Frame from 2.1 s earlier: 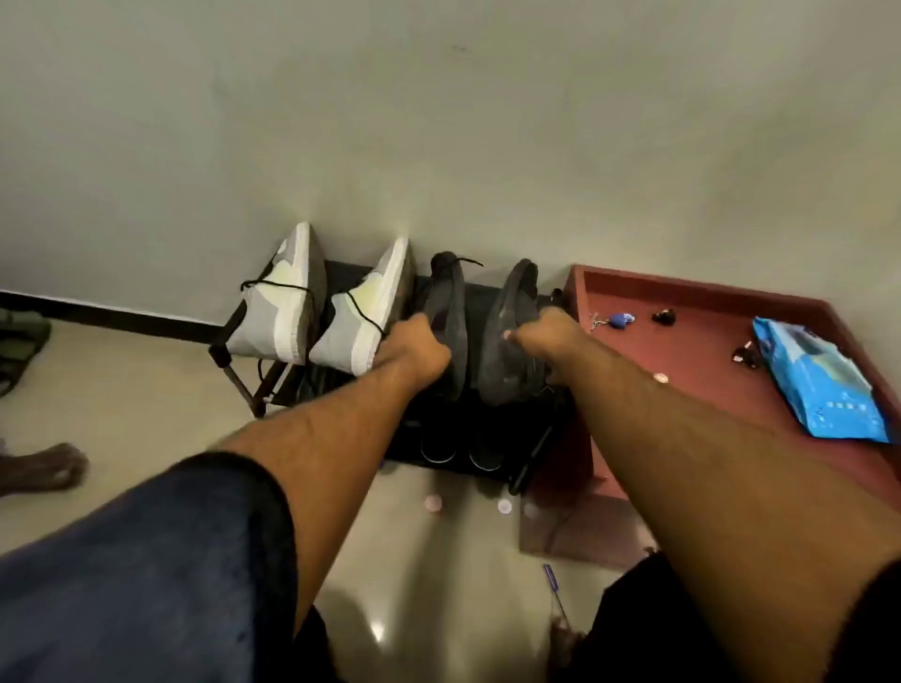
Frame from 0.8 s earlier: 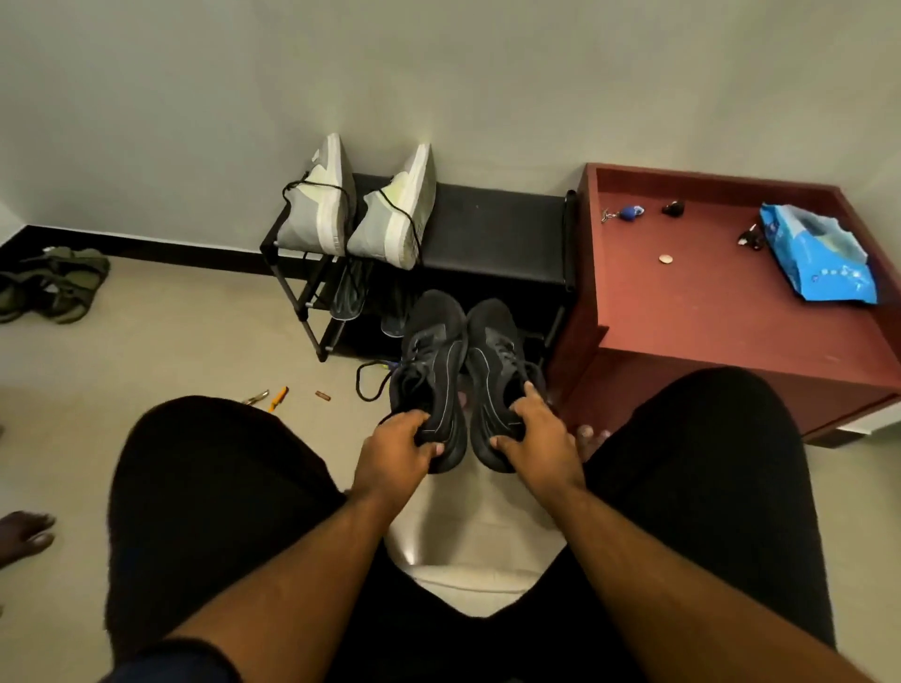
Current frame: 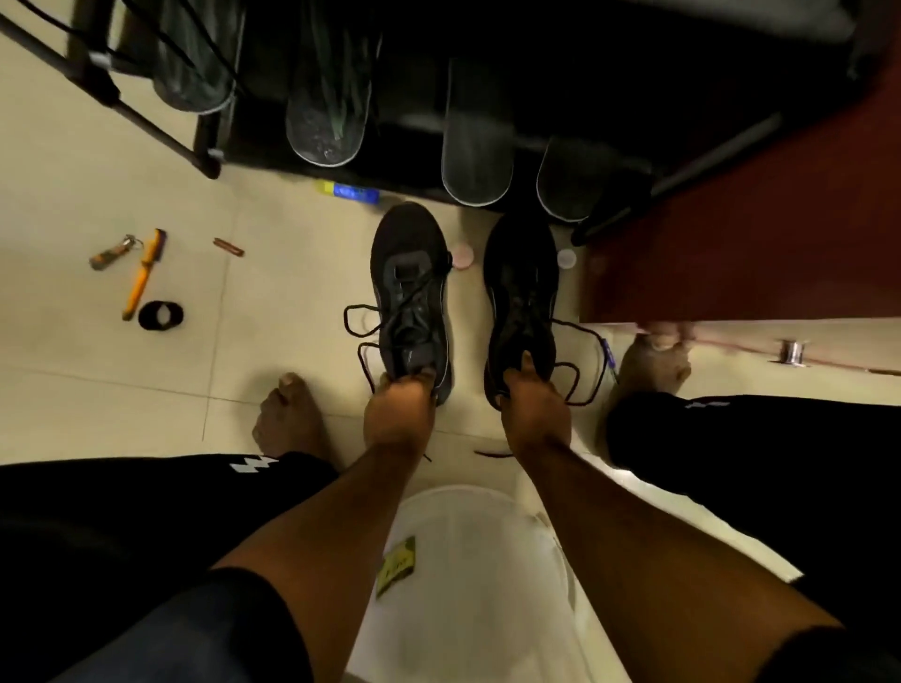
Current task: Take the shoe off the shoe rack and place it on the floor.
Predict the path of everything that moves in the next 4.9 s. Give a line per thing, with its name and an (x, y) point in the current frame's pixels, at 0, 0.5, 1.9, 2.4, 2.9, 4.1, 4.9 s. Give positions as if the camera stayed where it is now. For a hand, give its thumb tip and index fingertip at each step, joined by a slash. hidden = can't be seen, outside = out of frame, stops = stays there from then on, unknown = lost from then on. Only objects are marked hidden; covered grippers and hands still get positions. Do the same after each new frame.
black lace-up shoe: (411, 299) (444, 293) (435, 310) stops
black lace-up shoe: (521, 303) (539, 292) (523, 300) stops
white and grey sneaker: outside outside outside hidden outside (27, 170) (27, 170)
green-streaked insole: (197, 54) (197, 54) (197, 54) (197, 54) (197, 54) (207, 18) (150, 290)
green-streaked insole: (332, 84) (332, 84) (332, 84) (332, 84) (332, 84) (332, 84) (241, 244)
left hand: (430, 388)/(428, 369) (468, 373)/(471, 355) outside unknown
right hand: (506, 395)/(503, 378) (516, 349)/(506, 334) outside unknown

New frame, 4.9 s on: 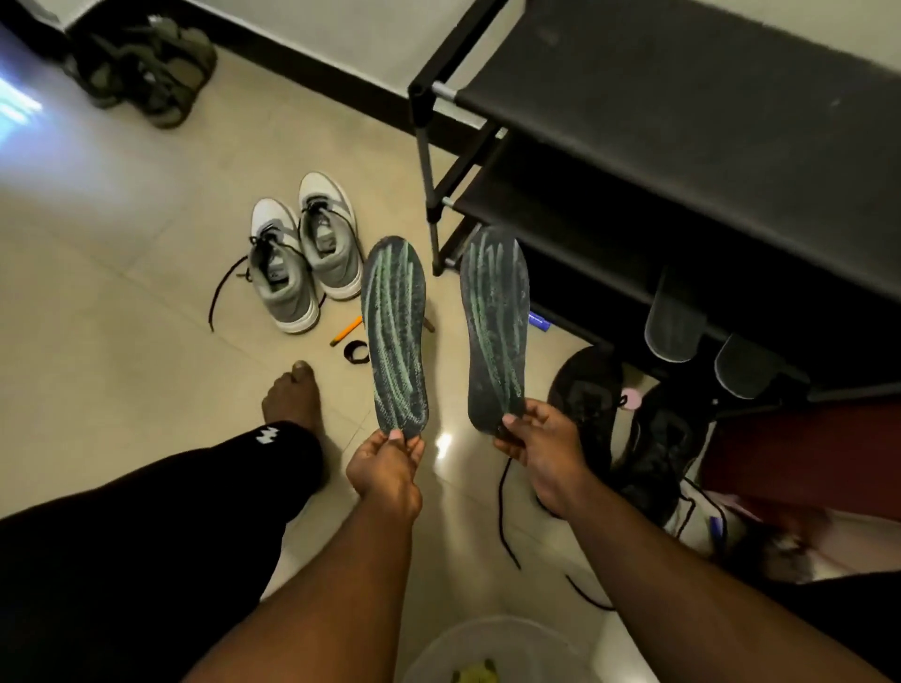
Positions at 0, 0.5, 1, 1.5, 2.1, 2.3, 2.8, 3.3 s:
green-streaked insole: (396, 335) (409, 366) (412, 337) stops
green-streaked insole: (496, 330) (467, 344) (470, 333) stops
plain black insole: (676, 317) (676, 317) (676, 317) (685, 318) (549, 317) (415, 451) (400, 490) (399, 480)
plain black insole: (749, 365) (749, 365) (749, 365) (754, 367) (631, 363) (504, 423) (457, 457) (456, 457)
left hand: (401, 438)/(394, 434) (419, 439)/(413, 436) (424, 403)/(395, 415) (682, 322)/(650, 338) (545, 426)/(549, 423) (447, 546)/(440, 534) (448, 549)/(449, 551) (474, 532)/(456, 521)
right hand: (506, 421)/(503, 405) (483, 401)/(482, 393) (496, 401)/(505, 384) (773, 378)/(726, 398) (626, 452)/(627, 450) (550, 515)/(545, 514) (517, 514)/(518, 513) (517, 524)/(521, 514)

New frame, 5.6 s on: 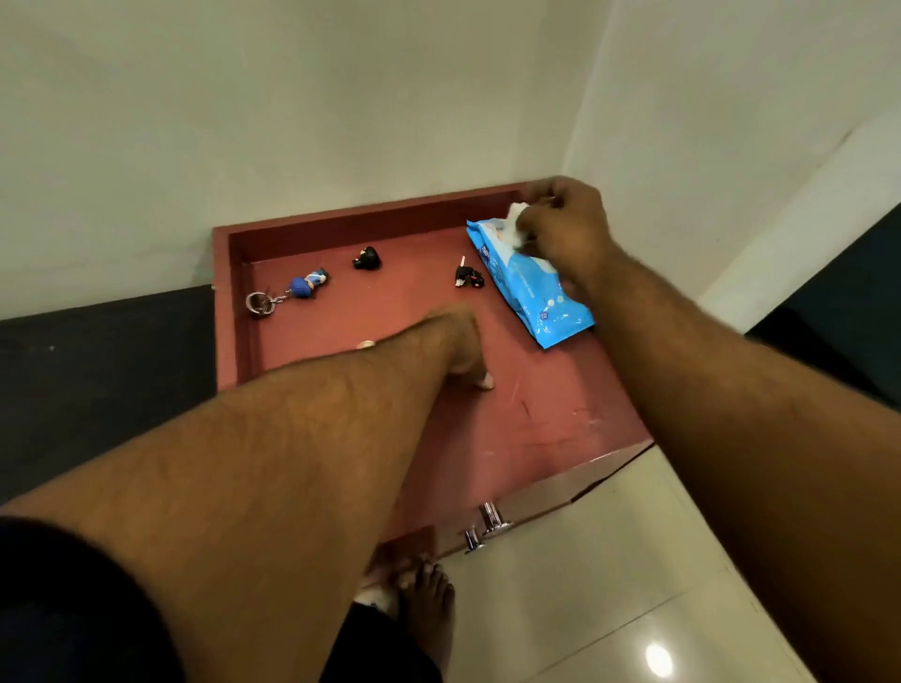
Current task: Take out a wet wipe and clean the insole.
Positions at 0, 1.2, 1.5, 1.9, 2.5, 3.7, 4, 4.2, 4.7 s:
white wet wipe: (515, 224) outside outside outside outside outside outside outside outside
left hand: (484, 386)/(453, 354) outside outside outside outside outside outside outside outside
right hand: (523, 225)/(518, 203) outside outside outside outside outside outside outside outside

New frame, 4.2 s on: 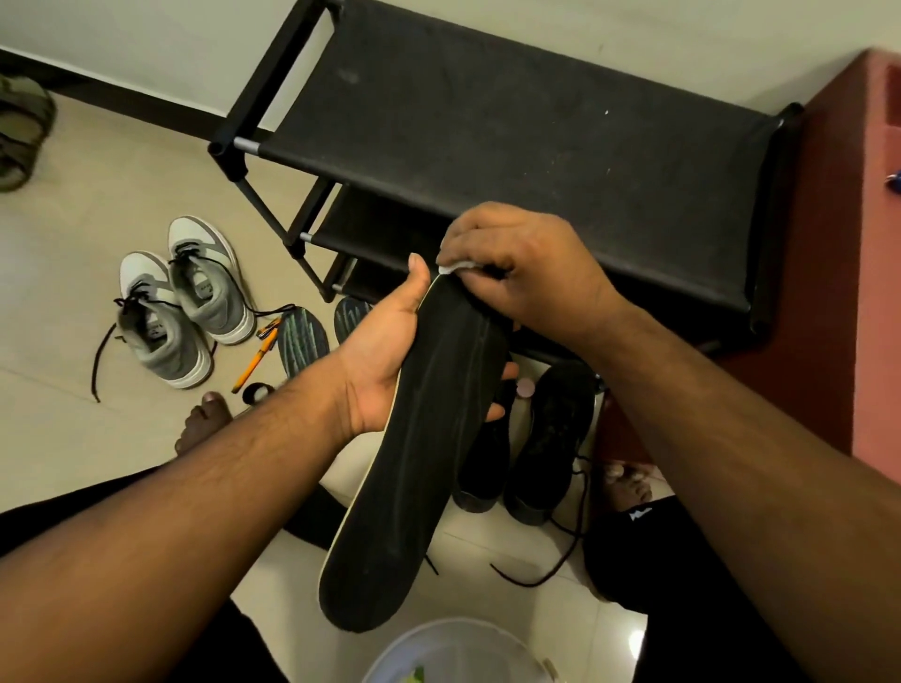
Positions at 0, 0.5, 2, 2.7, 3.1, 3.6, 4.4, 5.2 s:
white wet wipe: (458, 266) (457, 270) (462, 302) (468, 285) (470, 282) (457, 336) (469, 276) (463, 277)
left hand: (422, 255)/(506, 324) (406, 259)/(492, 323) (381, 263)/(465, 310) (377, 268)/(456, 314) (390, 271)/(466, 312) (388, 273)/(470, 312) (372, 263)/(461, 299) (392, 273)/(478, 316)
right hand: (456, 264)/(438, 262) (461, 273)/(443, 268) (460, 306)/(444, 311) (460, 289)/(446, 290) (468, 288)/(451, 291) (460, 346)/(446, 353) (456, 284)/(447, 285) (453, 280)/(443, 280)

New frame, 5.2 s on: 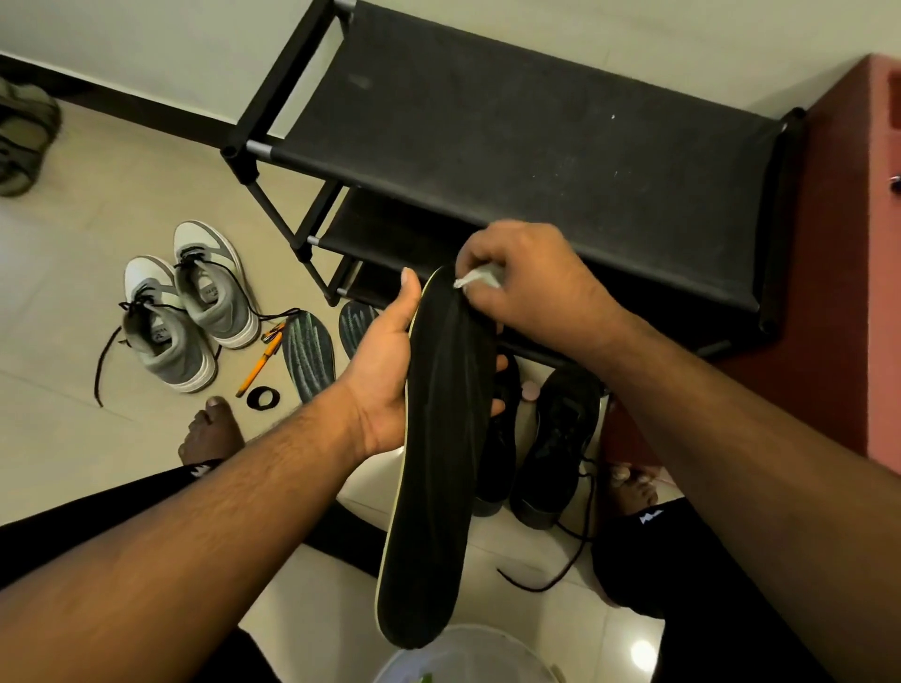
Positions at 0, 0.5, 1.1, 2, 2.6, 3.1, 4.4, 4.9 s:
plain black insole: (436, 453) (419, 470) (419, 461) (409, 453) (420, 459) (421, 454) (447, 419) (431, 421)
white wet wipe: (477, 277) (440, 324) (459, 301) (430, 339) (471, 287) (480, 282) (470, 303) (437, 326)
left hand: (406, 273)/(491, 316) (424, 283)/(489, 336) (424, 281)/(491, 336) (400, 270)/(470, 322) (416, 280)/(485, 324) (410, 276)/(478, 317) (383, 258)/(465, 284) (377, 256)/(469, 300)
right hand: (467, 280)/(457, 280) (427, 332)/(416, 328) (460, 302)/(445, 302) (422, 340)/(409, 339) (456, 293)/(451, 285) (468, 289)/(462, 282) (464, 308)/(458, 301) (429, 335)/(410, 332)

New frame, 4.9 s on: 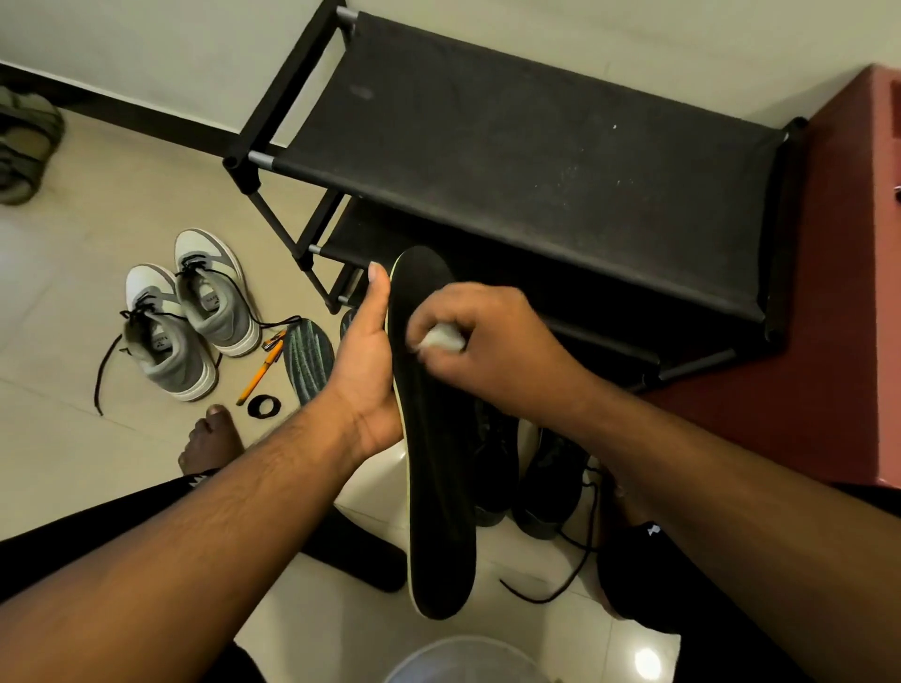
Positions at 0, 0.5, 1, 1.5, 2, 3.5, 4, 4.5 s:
plain black insole: (435, 434) (424, 447) (426, 432) (436, 406) (429, 397) (413, 378) (416, 371) (441, 358)
white wet wipe: (441, 338) (427, 395) (438, 373) (466, 315) (494, 297) (494, 301) (488, 305) (495, 291)
left hand: (381, 267)/(473, 312) (404, 275)/(481, 347) (406, 277)/(479, 324) (402, 285)/(488, 334) (419, 289)/(486, 330) (399, 272)/(456, 311) (393, 268)/(468, 313) (413, 278)/(489, 314)
right hand: (433, 346)/(414, 343) (412, 406)/(397, 402) (422, 381)/(411, 375) (451, 319)/(441, 311) (484, 299)/(473, 298) (489, 311)/(475, 307) (482, 315)/(466, 313) (485, 295)/(474, 297)

